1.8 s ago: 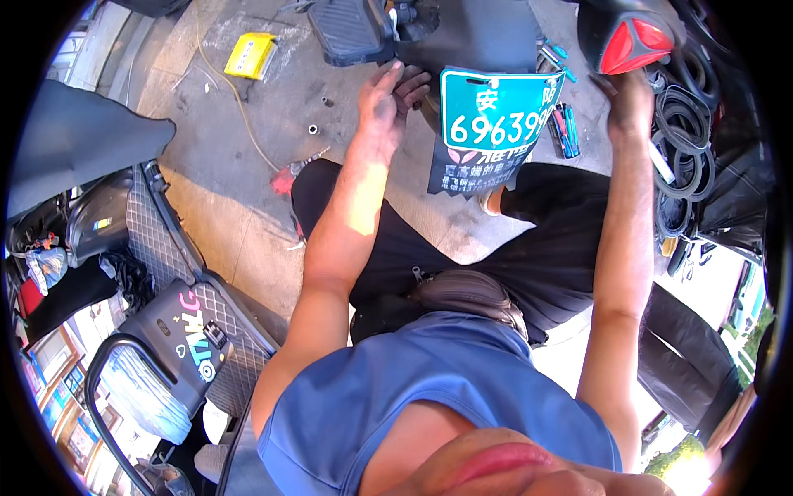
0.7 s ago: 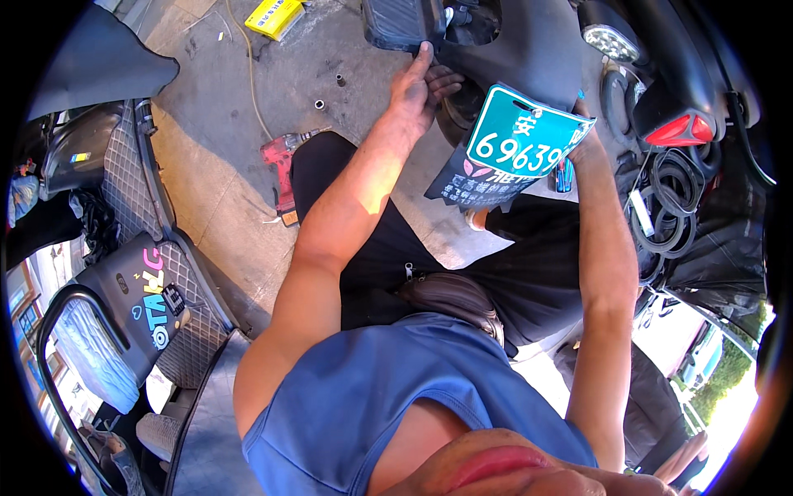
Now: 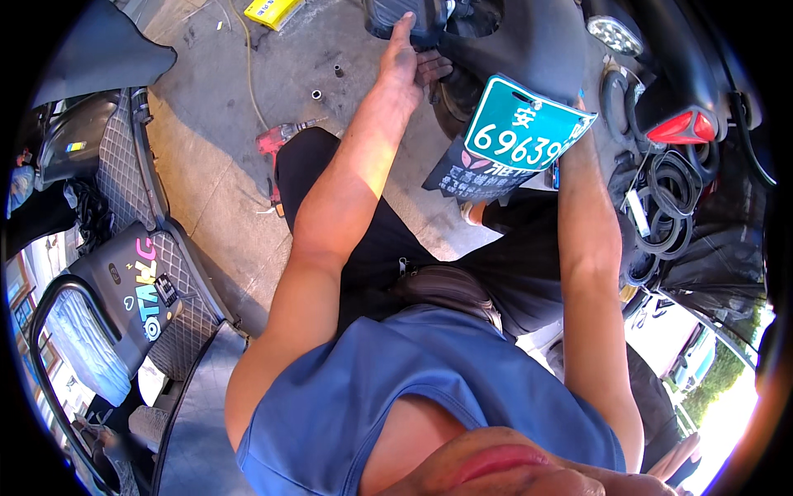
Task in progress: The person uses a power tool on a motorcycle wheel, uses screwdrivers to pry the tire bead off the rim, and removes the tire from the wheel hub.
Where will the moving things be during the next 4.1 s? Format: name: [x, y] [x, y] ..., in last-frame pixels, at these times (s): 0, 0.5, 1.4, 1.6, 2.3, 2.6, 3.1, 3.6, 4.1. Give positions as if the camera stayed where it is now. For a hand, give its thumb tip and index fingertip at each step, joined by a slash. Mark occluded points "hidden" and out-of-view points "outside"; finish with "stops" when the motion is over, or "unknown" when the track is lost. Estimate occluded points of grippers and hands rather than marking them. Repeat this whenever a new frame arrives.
scooter wheel with black tire: [461, 102] [463, 99] [471, 96] [471, 98] [467, 79] [443, 76] [420, 75] [446, 84] [435, 88]
left hand: [409, 18]/[428, 43] [397, 16]/[426, 37] [404, 31]/[416, 35] [422, 43]/[418, 44] [441, 38]/[412, 33] [418, 40]/[377, 47] [346, 61]/[312, 73] [334, 84]/[306, 94] [326, 89]/[301, 97]
right hand: [522, 37]/[497, 38] [522, 42]/[498, 42] [584, 78]/[580, 73] [581, 78]/[579, 72] [553, 70]/[557, 61] [530, 57]/[536, 47] [500, 86]/[496, 71] [488, 60]/[481, 52] [496, 59]/[486, 57]

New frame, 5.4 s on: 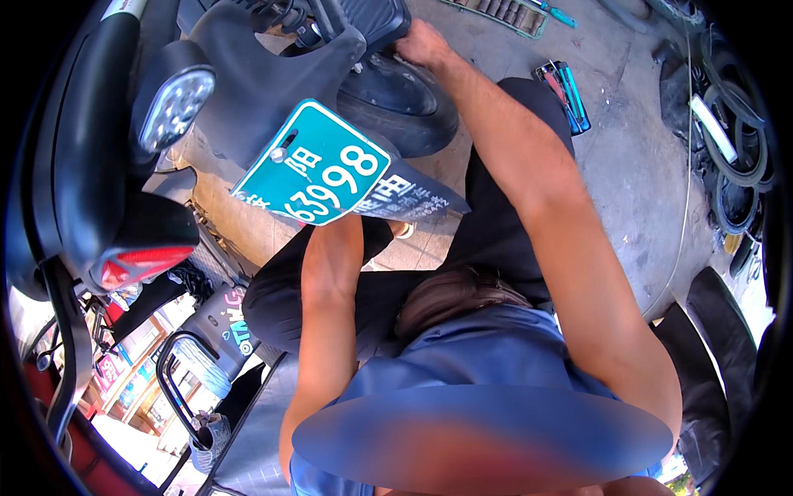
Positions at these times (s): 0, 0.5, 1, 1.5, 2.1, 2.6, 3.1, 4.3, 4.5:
scooter wheel with black tire: [394, 102] [410, 91] [423, 56] [433, 50] [443, 39] [449, 27] [456, 11] outside outside
long teal-handled screwdriver: [551, 10] [551, 10] [551, 10] [551, 10] [551, 10] [551, 10] [551, 10] outside outside
small black tool box: [563, 97] [563, 97] [563, 97] [563, 97] [563, 97] [563, 97] [556, 103] [608, 38] [614, 30]
left hand: [341, 149]/[339, 142] [410, 133]/[418, 115] [422, 140]/[427, 121] [342, 247]/[342, 247] [498, 24]/outside [475, 40]/outside [466, 8]/outside [479, 27]/[422, 3] [483, 20]/outside
right hand: [381, 45]/[388, 33] [455, 92]/[429, 42] [471, 15]/outside [459, 6]/outside outside [516, 4]/outside [568, 98]/[561, 83] [498, 22]/outside [502, 10]/outside

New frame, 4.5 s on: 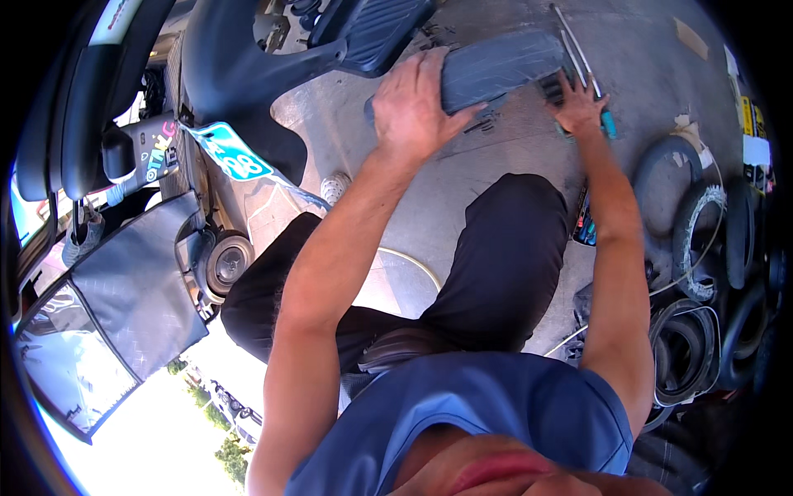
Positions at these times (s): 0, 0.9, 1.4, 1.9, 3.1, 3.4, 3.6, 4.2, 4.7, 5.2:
scooter wheel with black tire: [483, 74] [487, 71] [490, 43] [471, 64] [491, 48] [486, 42] [502, 35] [490, 13] stops
green socket tray: [555, 94] [610, 123] [610, 123] [610, 123] [610, 123] [610, 123] [610, 123] [610, 123] [610, 123] hidden
long teal-handled screwdriver: [587, 68] hidden hidden hidden [628, 109] hidden hidden hidden hidden hidden
long teal-handled screwdriver: [577, 72] [635, 139] [635, 139] [635, 139] [635, 139] [635, 139] [635, 139] [635, 139] [635, 139] hidden
teal utility knife: [510, 210] [510, 210] [510, 210] [510, 210] [510, 210] [510, 210] [510, 210] [611, 205] [616, 221] [618, 218]
pink-handled tool: [505, 190] [505, 190] [505, 190] [505, 190] [505, 190] [505, 190] [505, 190] [600, 198] [609, 211] [614, 210]
left hand: [475, 106]/[444, 52] [518, 30]/outside [504, 40]/outside outside outside outside outside outside stops
right hand: [551, 104]/[561, 68] [541, 33]/outside [545, 2]/outside [558, 54]/[576, 38] [565, 85]/[567, 75] [615, 205]/[623, 200] [603, 223]/[617, 219] [592, 211]/[608, 205] [598, 222]/[607, 216] [607, 217]/[621, 213]

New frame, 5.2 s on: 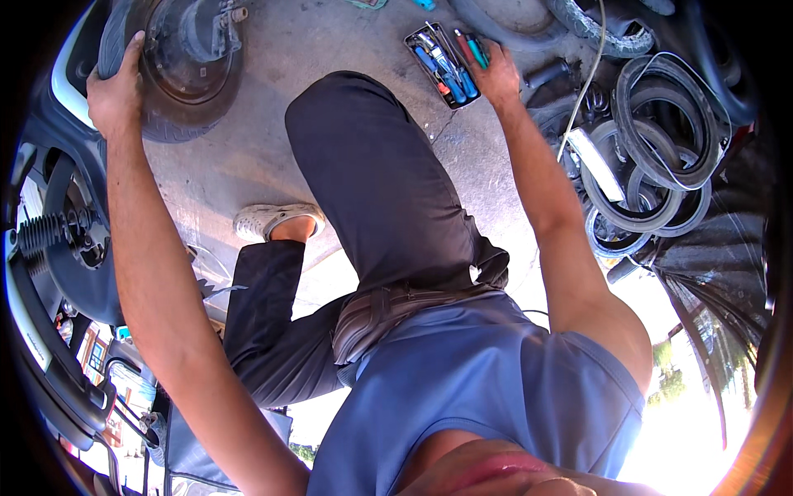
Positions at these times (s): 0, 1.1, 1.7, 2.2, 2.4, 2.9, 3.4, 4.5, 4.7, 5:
bunch of small blue screwdrivers: [458, 78] [458, 78] [458, 78] [458, 78] [458, 78] [458, 78] [446, 56] [470, 41] [469, 42] [494, 50]
right hand: [472, 59]/[483, 43] [419, 69]/[434, 42] [426, 76]/[437, 52] [359, 93]/[348, 79] [416, 67]/[409, 50] [451, 91]/[461, 67] [439, 83]/[447, 64] [468, 57]/[480, 46] [462, 51]/[477, 37] [467, 79]/[473, 59]

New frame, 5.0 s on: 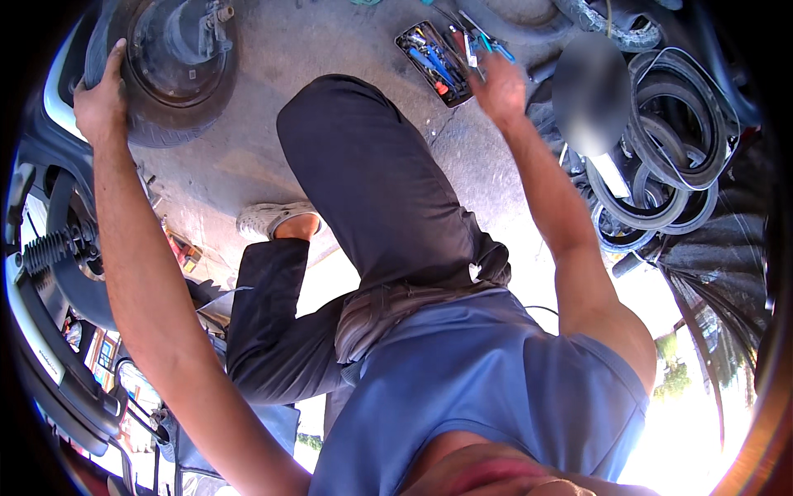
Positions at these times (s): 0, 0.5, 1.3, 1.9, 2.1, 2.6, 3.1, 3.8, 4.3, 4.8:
scooter wheel with black tire: [167, 62] [166, 59] [176, 70] [179, 88] [184, 90] [174, 72] [155, 37] [145, 62] [143, 46] [158, 53]
small metal valve tool: hidden hidden hidden [252, 106] [252, 106] [265, 78] hidden [94, 97] [100, 84] [124, 49]
left hand: [124, 43]/[82, 85] [123, 44]/[81, 87] [130, 32]/[95, 62] [134, 35]/[88, 68] [136, 31]/[93, 61] [134, 32]/[97, 56] [150, 29]/[116, 53] [161, 63]/[102, 58] [153, 62]/[112, 48] [164, 62]/[106, 58]
right hand: [469, 73]/[474, 52] [445, 66]/[429, 46] [430, 60]/[427, 47] [379, 9]/[385, 8] [340, 20]/[343, 5] [300, 77]/[300, 60] outside [170, 24]/[175, 19] [156, 51]/[161, 36] [170, 58]/[181, 40]

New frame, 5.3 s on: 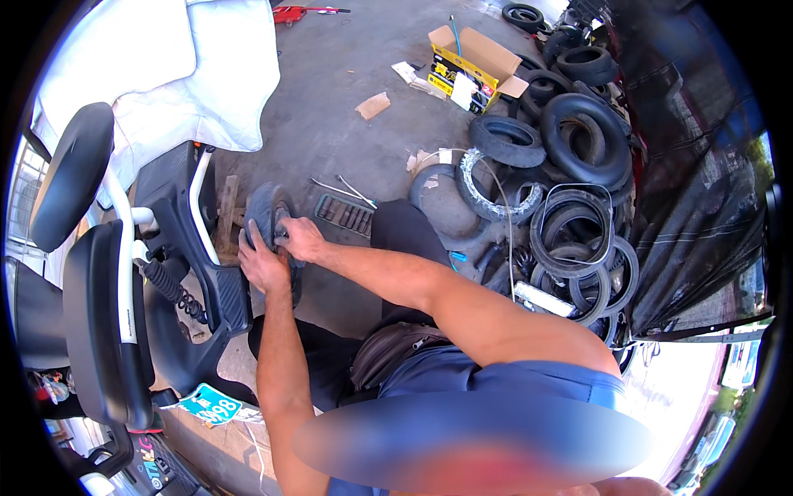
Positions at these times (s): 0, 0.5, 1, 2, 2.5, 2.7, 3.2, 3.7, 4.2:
small metal valve tool: [280, 229] [283, 223] [286, 230] [477, 95] [399, 149] [359, 182] [284, 237] stops
left hand: [277, 247]/[249, 222] [278, 242]/[254, 220] [284, 243]/[256, 220] [282, 244]/[280, 236] [284, 236]/[280, 227] [284, 234]/[279, 225] [275, 238]/[274, 224] [280, 241]/[277, 228] [280, 239]/[276, 231]
right hand: [277, 239]/[282, 235] [281, 227]/[289, 227] [285, 240]/[294, 237] [477, 103]/[476, 93] [442, 123]/[444, 121] [355, 178]/[363, 173] [288, 234]/[288, 224] [286, 236]/[290, 228] [291, 236]/[292, 229]

